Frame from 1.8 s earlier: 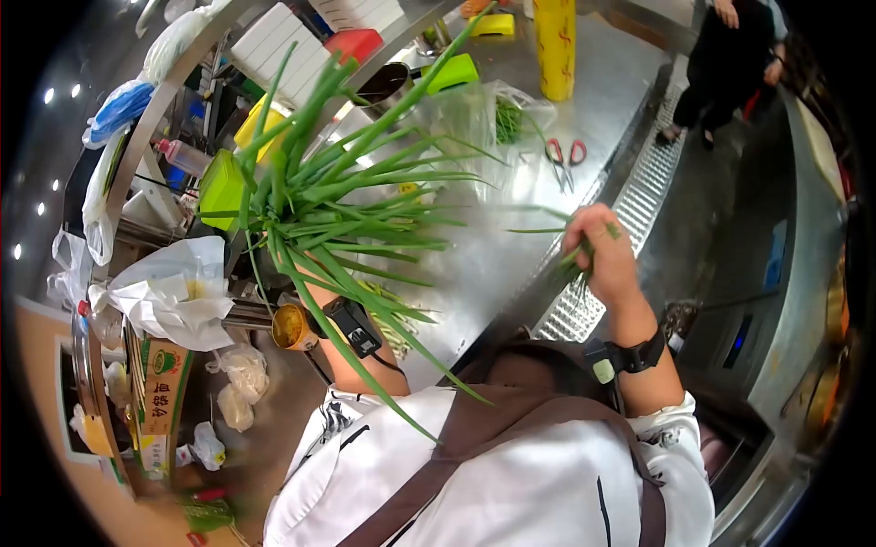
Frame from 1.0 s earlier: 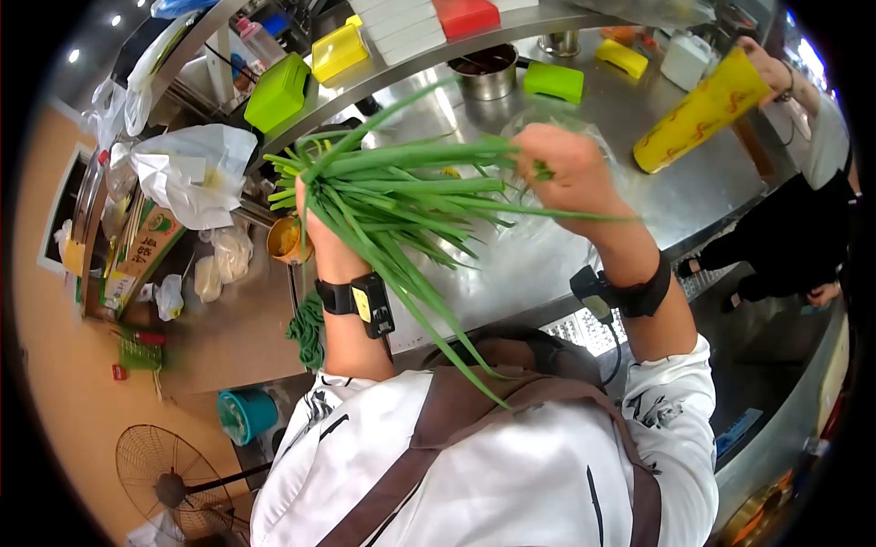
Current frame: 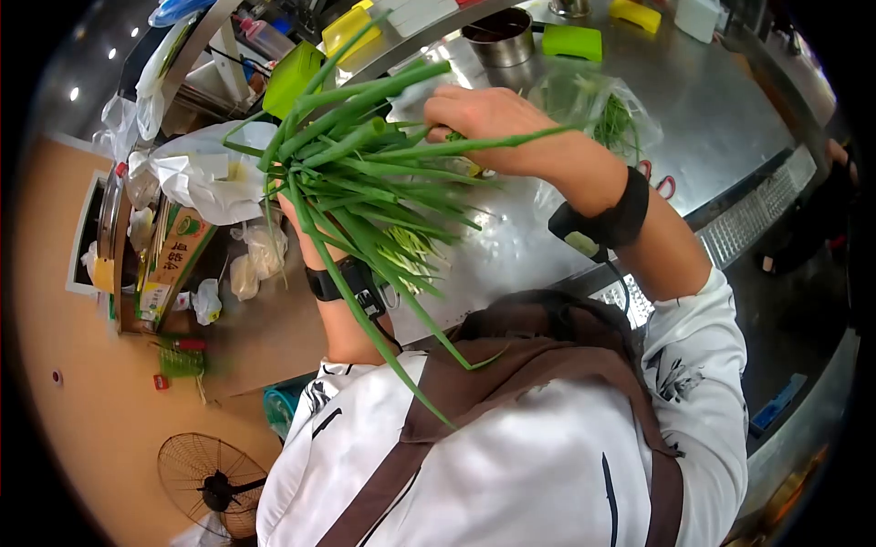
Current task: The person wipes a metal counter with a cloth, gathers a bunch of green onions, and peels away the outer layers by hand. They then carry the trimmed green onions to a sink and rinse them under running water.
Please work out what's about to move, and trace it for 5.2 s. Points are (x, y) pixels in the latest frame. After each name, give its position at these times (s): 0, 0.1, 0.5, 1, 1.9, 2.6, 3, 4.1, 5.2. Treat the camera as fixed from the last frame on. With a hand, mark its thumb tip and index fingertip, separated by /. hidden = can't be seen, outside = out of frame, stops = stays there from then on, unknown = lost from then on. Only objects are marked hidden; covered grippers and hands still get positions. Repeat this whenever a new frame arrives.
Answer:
bunch of long green onion leaves: (339, 171) (340, 164) (324, 166) (313, 151) (310, 164) (330, 159) (341, 147) (339, 186) (400, 191)
handful of torn green onion tips: (454, 139) (460, 146) (545, 114) (476, 155) (489, 158) (458, 189) (550, 129) (504, 200) (504, 167)
left hand: (279, 166)/(307, 146) (278, 166)/(306, 146) (278, 170)/(304, 149) (275, 174)/(299, 151) (259, 171)/(280, 144) (274, 157)/(292, 133) (286, 152)/(303, 135) (278, 166)/(282, 162) (351, 157)/(367, 158)
right hand: (442, 133)/(440, 123) (443, 146)/(442, 137) (548, 49)/(535, 55) (450, 161)/(452, 125) (460, 137)/(452, 133) (410, 179)/(435, 169) (593, 67)/(569, 72) (475, 174)/(481, 178) (459, 166)/(466, 155)

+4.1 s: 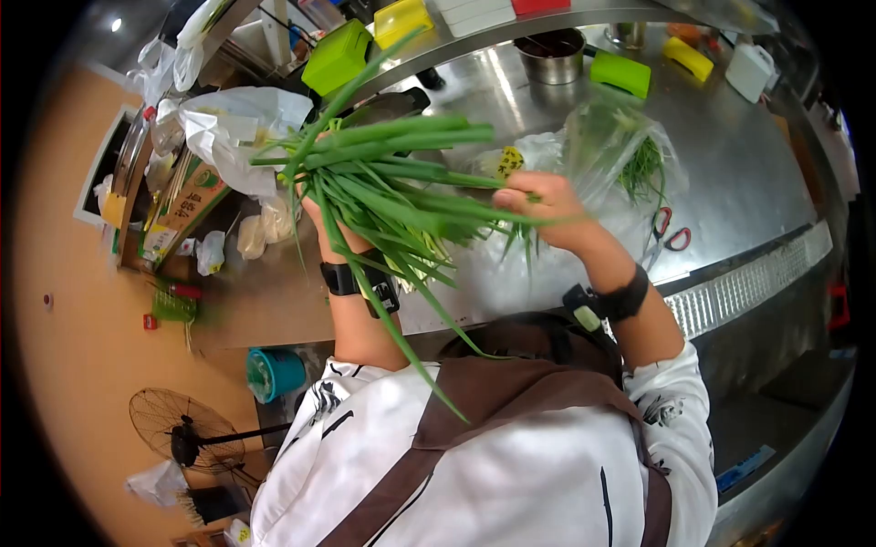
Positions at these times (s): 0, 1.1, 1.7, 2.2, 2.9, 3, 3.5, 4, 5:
bunch of long green onion leaves: (363, 178) (421, 195) (392, 187) (381, 184) (383, 172) (380, 172) (394, 167) (378, 162) (356, 148)
handful of torn green onion tips: (520, 226) (527, 197) (613, 204) (534, 213) (499, 234) (525, 217) (494, 220) (523, 210) (489, 270)
left hand: (306, 145)/(311, 144) (380, 152)/(396, 156) (339, 165)/(353, 161) (331, 167)/(342, 165) (333, 162)/(344, 157) (333, 164)/(347, 156) (343, 153)/(355, 150) (331, 159)/(350, 147) (331, 154)/(333, 137)
right hand: (497, 196)/(502, 199) (483, 186)/(493, 177) (632, 150)/(617, 155) (485, 184)/(507, 173) (487, 197)/(490, 213) (520, 167)/(515, 185) (450, 177)/(448, 187) (505, 168)/(499, 175) (448, 233)/(455, 229)

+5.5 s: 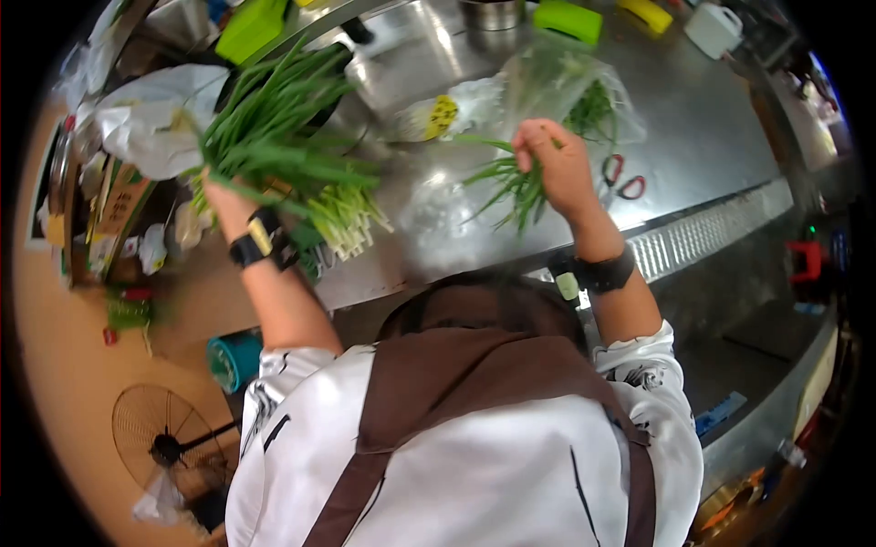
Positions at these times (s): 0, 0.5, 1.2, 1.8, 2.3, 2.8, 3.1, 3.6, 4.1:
bunch of long green onion leaves: (267, 130) (259, 232) (249, 307) (199, 327) (196, 307) (232, 277) (215, 254) (215, 272) (215, 272)
handful of torn green onion tips: (520, 185) (583, 139) (597, 108) hidden hidden hidden hidden hidden hidden
bunch of trimmed white onion stalks: (345, 216) (345, 216) (345, 216) (345, 216) (345, 216) (345, 216) (342, 212) (358, 200) (379, 194)
left hand: (234, 145)/(241, 128) (219, 232)/(217, 215) (215, 306)/(199, 296) (157, 322)/(161, 321) (170, 284)/(170, 289) (220, 247)/(199, 257) (210, 228)/(190, 228) (309, 239)/(309, 215) (324, 225)/(315, 192)
right hand: (524, 124)/(516, 141) (563, 93)/(563, 103) (589, 86)/(591, 82) (608, 93)/(616, 80) (574, 58)/(596, 32) (366, 205)/(375, 171) (340, 223)/(364, 180) (360, 214)/(356, 176) (362, 196)/(357, 188)

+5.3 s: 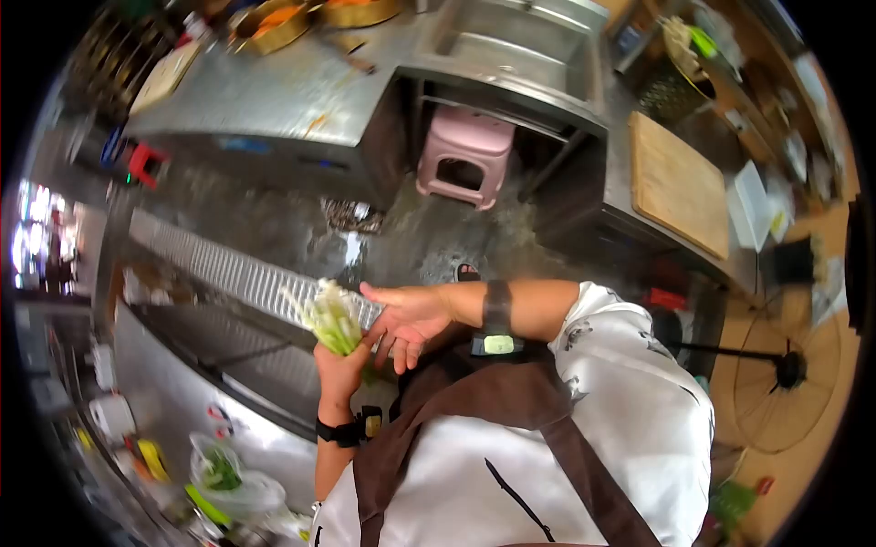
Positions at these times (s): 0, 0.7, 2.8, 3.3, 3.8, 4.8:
bunch of trimmed white onion stalks: (333, 321) (457, 144) hidden outside (470, 30) (516, 50)
white plastic basket tray: hidden hidden hidden outside (506, 35) (512, 40)
left hand: (365, 334)/(360, 329) (488, 140)/(490, 142) unknown
right hand: (362, 280)/(362, 351) (619, 63)/(592, 71) unknown

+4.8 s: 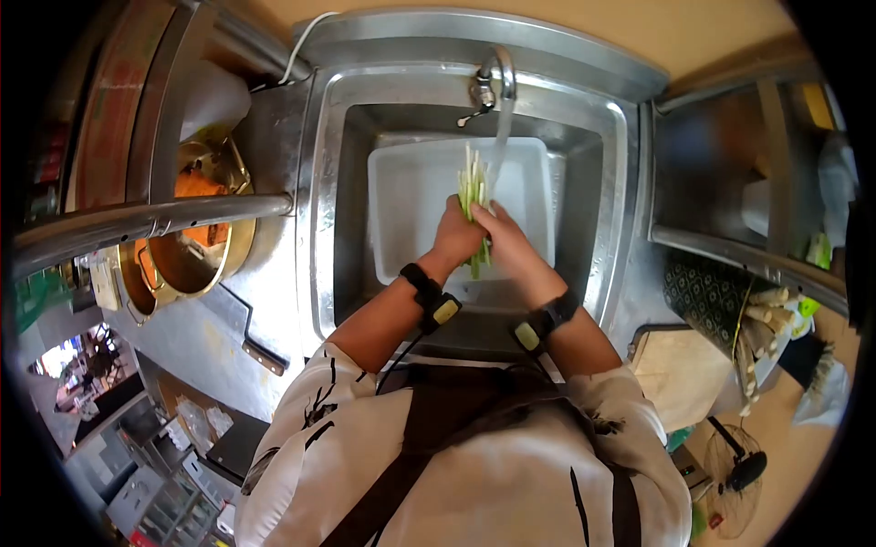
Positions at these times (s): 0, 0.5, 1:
bunch of trimmed white onion stalks: (475, 208) (482, 227) (483, 216)
left hand: (486, 213)/(469, 199) (500, 200)/(498, 190) (483, 163)/(482, 178)
right hand: (480, 202)/(487, 193) (469, 212)/(469, 202) (474, 212)/(471, 204)

